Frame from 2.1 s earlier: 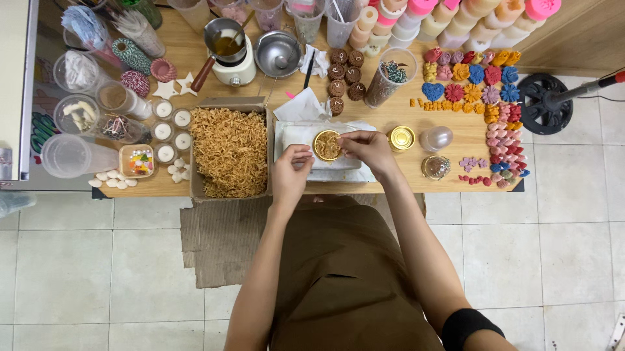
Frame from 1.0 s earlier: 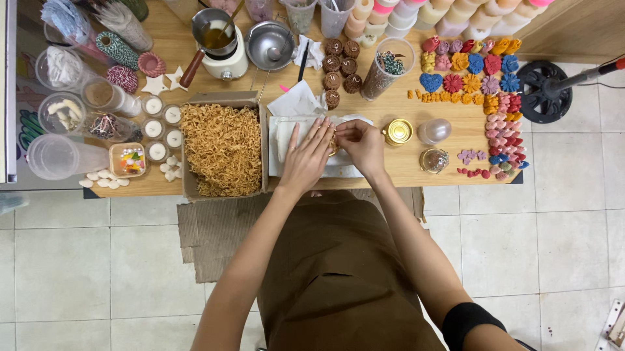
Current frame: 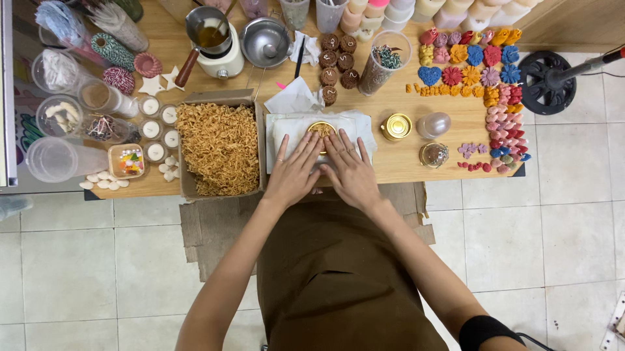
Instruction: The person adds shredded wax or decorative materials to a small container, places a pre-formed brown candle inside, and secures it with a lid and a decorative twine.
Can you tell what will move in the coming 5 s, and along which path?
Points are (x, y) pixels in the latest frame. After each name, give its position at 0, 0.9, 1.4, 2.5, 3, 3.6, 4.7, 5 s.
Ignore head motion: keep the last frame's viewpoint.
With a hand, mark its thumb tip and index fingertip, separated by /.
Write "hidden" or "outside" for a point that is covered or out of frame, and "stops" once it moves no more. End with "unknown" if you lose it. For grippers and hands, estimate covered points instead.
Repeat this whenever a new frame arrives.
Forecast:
left hand: (321, 168)/(319, 137) (316, 167)/(320, 148) (317, 166)/(314, 144) (327, 167)/(329, 132) (320, 145)/(311, 118) (325, 142)/(326, 118) (338, 169)/(336, 139) (326, 151)/(316, 120)
right hand: (323, 166)/(328, 136) (323, 163)/(327, 140) (326, 163)/(332, 135) (334, 157)/(336, 130) (345, 140)/(346, 115) (333, 139)/(331, 123) (341, 140)/(342, 132) (353, 130)/(349, 118)

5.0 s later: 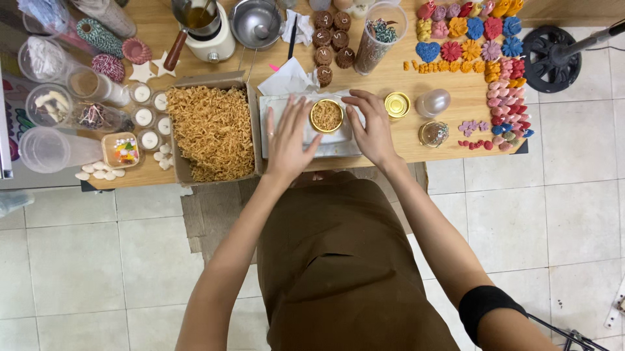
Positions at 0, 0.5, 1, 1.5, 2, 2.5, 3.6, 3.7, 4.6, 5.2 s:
brown cupcake-shaped candle: (323, 75) (323, 75) (323, 75) (323, 75) (323, 75) (324, 57) (333, 95) (331, 100) (329, 112) (323, 107)
left hand: (322, 133)/(310, 100) (321, 123)/(323, 104) (312, 122)/(309, 101) (320, 142)/(310, 121) (318, 137)/(300, 110) (310, 140)/(292, 117) (305, 161)/(290, 140) (305, 162)/(289, 142) (305, 169)/(289, 149) (203, 153)/(189, 144)
right hand: (348, 109)/(344, 97) (334, 125)/(330, 105) (339, 123)/(339, 97) (327, 139)/(335, 104) (349, 100)/(345, 83) (330, 80)/(322, 66) (338, 104)/(326, 78) (337, 110)/(323, 85) (333, 121)/(318, 102) (312, 125)/(293, 91)

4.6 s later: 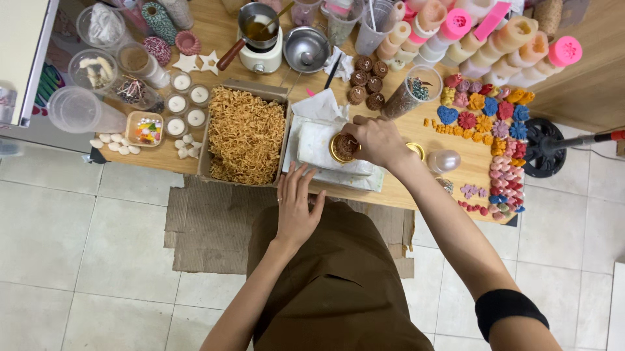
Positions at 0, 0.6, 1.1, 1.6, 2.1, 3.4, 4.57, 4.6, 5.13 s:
left hand: (324, 193)/(313, 171) (233, 157)/(222, 145) (123, 56)/(114, 48) (135, 48)/(127, 39) (135, 54)/(116, 44) (357, 142)/(353, 137) (341, 160)/(338, 157) (340, 161)/(337, 157) (342, 155)/(340, 136)
right hand: (356, 154)/(347, 134) (346, 153)/(337, 120) (341, 140)/(335, 121) (350, 142)/(347, 121) (348, 141)/(346, 124) (368, 147)/(368, 138) (355, 166)/(360, 162) (355, 166)/(360, 162) (364, 158)/(369, 157)

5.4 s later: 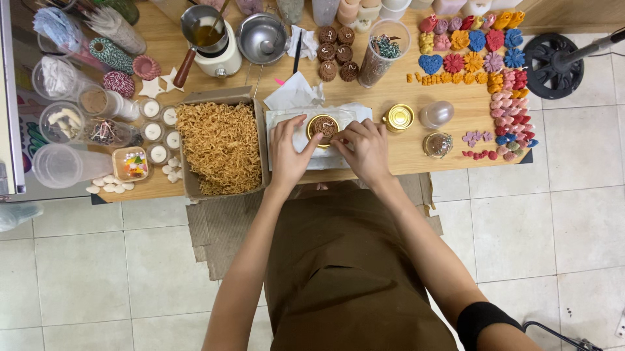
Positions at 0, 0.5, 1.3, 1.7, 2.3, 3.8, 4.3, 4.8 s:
stack of clear plastic dome lids: (436, 115) (436, 115) (436, 115) (435, 112) (438, 103) (395, 177) (396, 178) (391, 174)
left hand: (320, 136)/(304, 117) (323, 138)/(306, 118) (324, 133)/(301, 112) (320, 138)/(299, 114) (374, 164)/(349, 113) (391, 205)/(393, 158) (393, 207)/(397, 154) (388, 199)/(386, 147)
right hand: (334, 142)/(338, 140) (334, 143)/(338, 141) (391, 119)/(401, 101) (429, 122)/(447, 95) (444, 114)/(445, 93) (398, 202)/(391, 148) stops

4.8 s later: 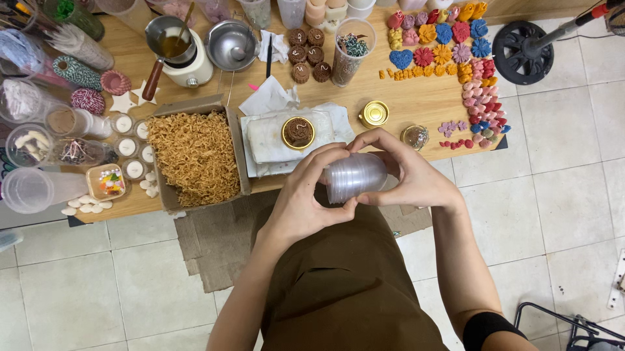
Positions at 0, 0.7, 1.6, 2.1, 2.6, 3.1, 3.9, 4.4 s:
stack of clear plastic dome lids: (355, 177) (354, 171) (333, 166) (344, 177) (331, 181) (326, 184) (390, 147) (414, 98)
single clear plastic dome lid: hidden hidden (370, 163) (368, 179) (413, 137) (376, 145) (387, 121) (387, 121)
left hand: (354, 202)/(346, 151) (353, 195)/(345, 149) (338, 181)/(324, 139) (347, 194)/(337, 138) (314, 176)/(331, 145) (285, 162)/(336, 154) (338, 140)/(352, 144) (205, 290)/(323, 128)
right hand: (361, 201)/(352, 149) (364, 193)/(348, 145) (364, 190)/(357, 137) (359, 203)/(344, 157) (392, 168)/(401, 113) (362, 156)/(388, 125) (374, 176)/(403, 109) (396, 108)/(434, 70)

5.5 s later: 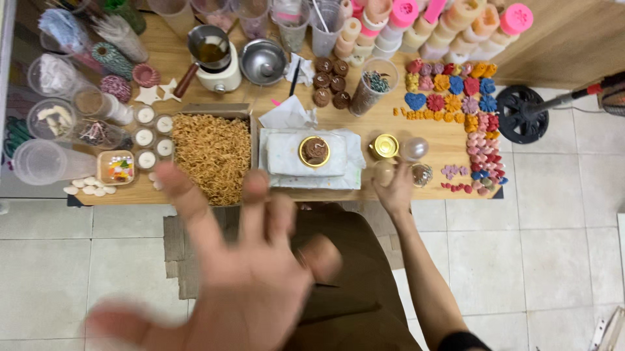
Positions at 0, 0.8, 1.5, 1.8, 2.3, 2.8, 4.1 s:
single clear plastic dome lid: (385, 173) (314, 154) (317, 153) (319, 150) (319, 150) (319, 150) hidden
tall clear cup of twine pieces: (373, 87) (373, 87) (373, 87) (373, 87) (373, 87) (373, 87) (374, 67)
left hand: (101, 327)/(187, 169) (215, 214)/(238, 175) (250, 201)/(263, 176) (307, 198)/(283, 173) (314, 184)/(319, 148) (312, 182)/(315, 144) (363, 118)/(362, 83)
right hand: (374, 178)/(397, 155) (325, 168)/(311, 129) (321, 172)/(309, 129) (337, 157)/(328, 130) (340, 162)/(328, 142) (344, 159)/(339, 134) (384, 85)/(396, 44)

